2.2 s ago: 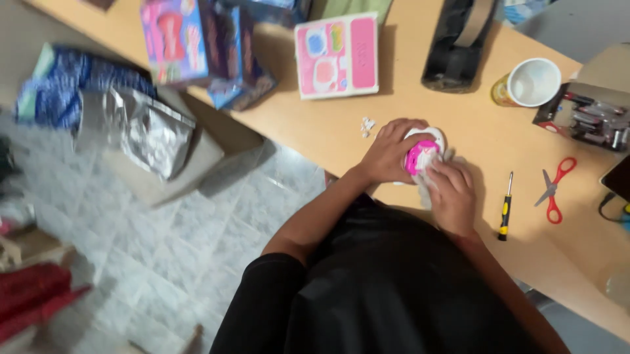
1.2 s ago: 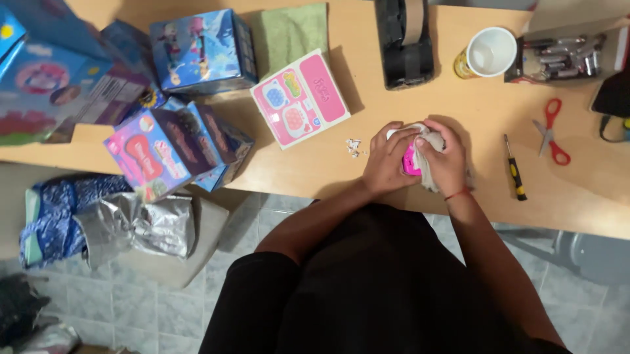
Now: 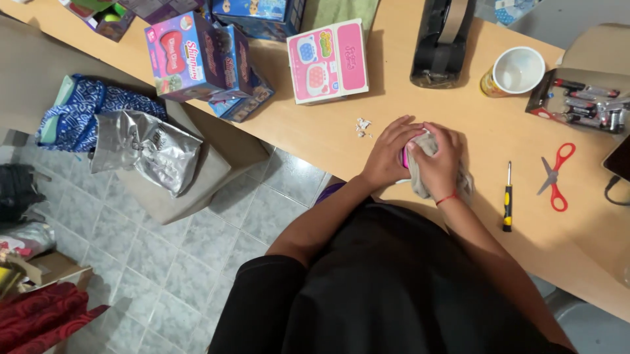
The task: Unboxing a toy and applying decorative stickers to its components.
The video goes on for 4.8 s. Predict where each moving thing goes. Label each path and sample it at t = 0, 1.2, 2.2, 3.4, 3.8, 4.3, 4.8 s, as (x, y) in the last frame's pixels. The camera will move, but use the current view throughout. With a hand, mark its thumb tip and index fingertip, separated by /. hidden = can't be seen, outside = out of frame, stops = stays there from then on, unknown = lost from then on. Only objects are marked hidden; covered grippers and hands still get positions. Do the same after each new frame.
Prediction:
grey-beige cloth: (422, 167) (427, 175) (430, 168) (427, 161) (425, 162) (471, 201) (422, 169)
right hand: (409, 145)/(425, 123) (417, 157)/(428, 132) (419, 144)/(432, 132) (415, 139)/(442, 108) (413, 138)/(434, 109) (496, 180)/(500, 167) (413, 167)/(429, 138)

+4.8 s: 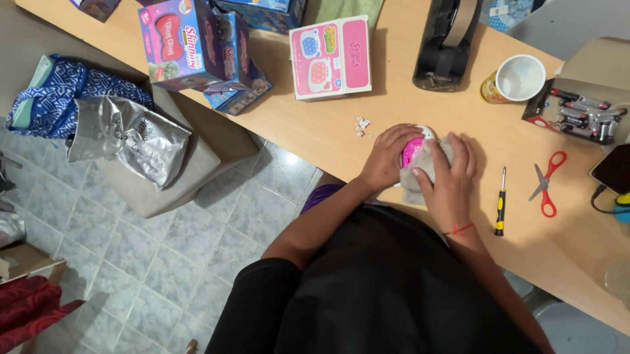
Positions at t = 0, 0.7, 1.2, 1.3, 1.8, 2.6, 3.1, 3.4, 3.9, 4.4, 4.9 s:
white and pink cat-shaped toy: (413, 153) (416, 155) (404, 158) (403, 153) (405, 151) (403, 151) stops
grey-beige cloth: (423, 171) (433, 177) (437, 173) (432, 173) (419, 173) stops
left hand: (425, 168)/(422, 135) (425, 174)/(423, 136) (405, 180)/(423, 134) (392, 172)/(408, 125) (411, 172)/(407, 137) stops
right hand: (414, 169)/(432, 141) (437, 158)/(439, 148) (432, 158)/(430, 152) (427, 155)/(427, 148) (421, 168)/(417, 156) (415, 143)/(422, 151) (416, 167)/(417, 161) (417, 150)/(418, 149) (414, 162)/(415, 157) (415, 140)/(419, 142) (413, 141)/(419, 138)

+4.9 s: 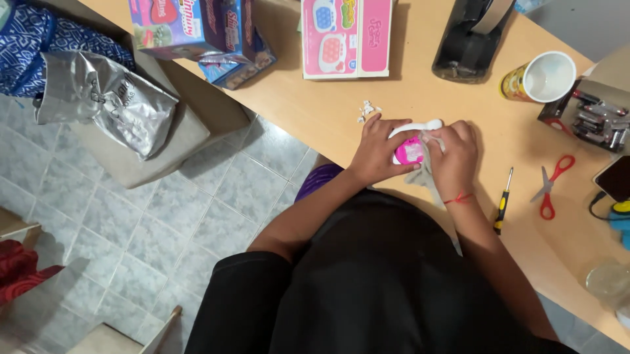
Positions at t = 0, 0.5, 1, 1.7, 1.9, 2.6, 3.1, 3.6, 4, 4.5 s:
grey-beige cloth: (426, 171) (420, 171) (430, 177) (428, 182) (438, 181) (431, 186) (440, 181) (443, 181) (444, 180) (437, 187)
right hand: (426, 139)/(433, 137) (425, 159)/(429, 154) (433, 156)/(434, 150) (410, 145)/(408, 147) (432, 155)/(430, 153) (398, 149)/(398, 149) (413, 146)/(417, 144) (428, 152)/(429, 151) (425, 151)/(425, 150) (393, 148)/(397, 151)

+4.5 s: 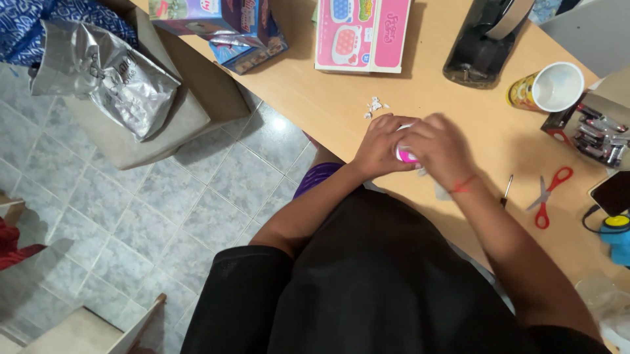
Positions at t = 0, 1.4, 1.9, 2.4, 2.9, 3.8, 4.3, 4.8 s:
white and pink cat-shaped toy: (408, 148) (415, 147) (420, 146) (416, 134) (414, 146) stops
grey-beige cloth: (439, 187) (440, 185) (440, 184) (460, 148) (422, 152) (424, 159) (421, 159) (429, 163)
right hand: (398, 145)/(402, 148) (416, 163)/(416, 162) (424, 164)/(424, 163) (392, 154)/(399, 152) (408, 149)/(417, 145) (412, 153)/(420, 155) (419, 136)/(430, 138) (423, 143)/(435, 141)

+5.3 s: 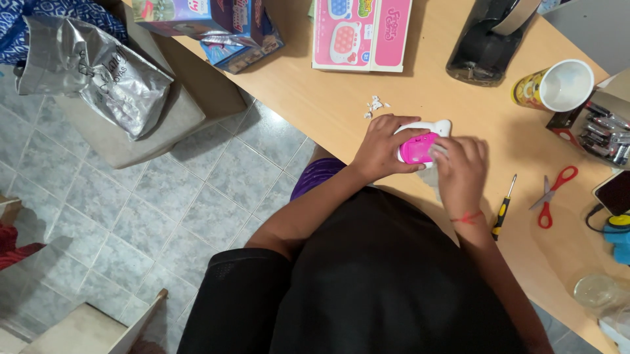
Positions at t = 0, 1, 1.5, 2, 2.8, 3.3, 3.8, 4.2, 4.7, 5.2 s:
grey-beige cloth: (432, 169) (463, 176) (442, 182) (443, 188) (450, 189) (445, 187) (444, 195) (445, 197) (446, 189) (469, 176)
right hand: (431, 150)/(435, 141) (399, 165)/(402, 164) (434, 159)/(436, 152) (423, 157)/(425, 158) (427, 158)/(431, 156) (424, 162)/(425, 161) (399, 159)/(403, 157) (406, 160)/(408, 157) (429, 167)/(431, 166) (475, 130)/(478, 133)

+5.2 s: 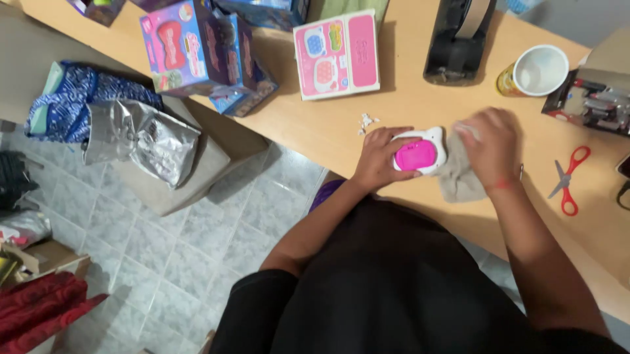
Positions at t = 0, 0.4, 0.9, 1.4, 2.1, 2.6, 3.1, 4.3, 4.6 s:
white and pink cat-shaped toy: (418, 152) (425, 158) (430, 145) (472, 132) (421, 155) (455, 149) (458, 162) (430, 153) (434, 148)
grey-beige cloth: (460, 170) (471, 180) (500, 187) (500, 187) (500, 187) (500, 187) hidden (450, 169) (467, 173)
left hand: (420, 176)/(418, 138) (426, 181)/(426, 153) (409, 153)/(388, 104) (372, 112)/(395, 101) (396, 113)/(408, 100) (402, 137)/(390, 113) (430, 147)/(433, 120) (423, 143)/(422, 117) (430, 150)/(420, 114)
right hand: (459, 127)/(462, 129) (475, 178)/(492, 157) (409, 177)/(413, 148) (447, 165)/(500, 125) (403, 183)/(434, 143) (498, 158)/(473, 132) (513, 161)/(470, 142) (436, 176)/(451, 163) (462, 160)/(478, 149)

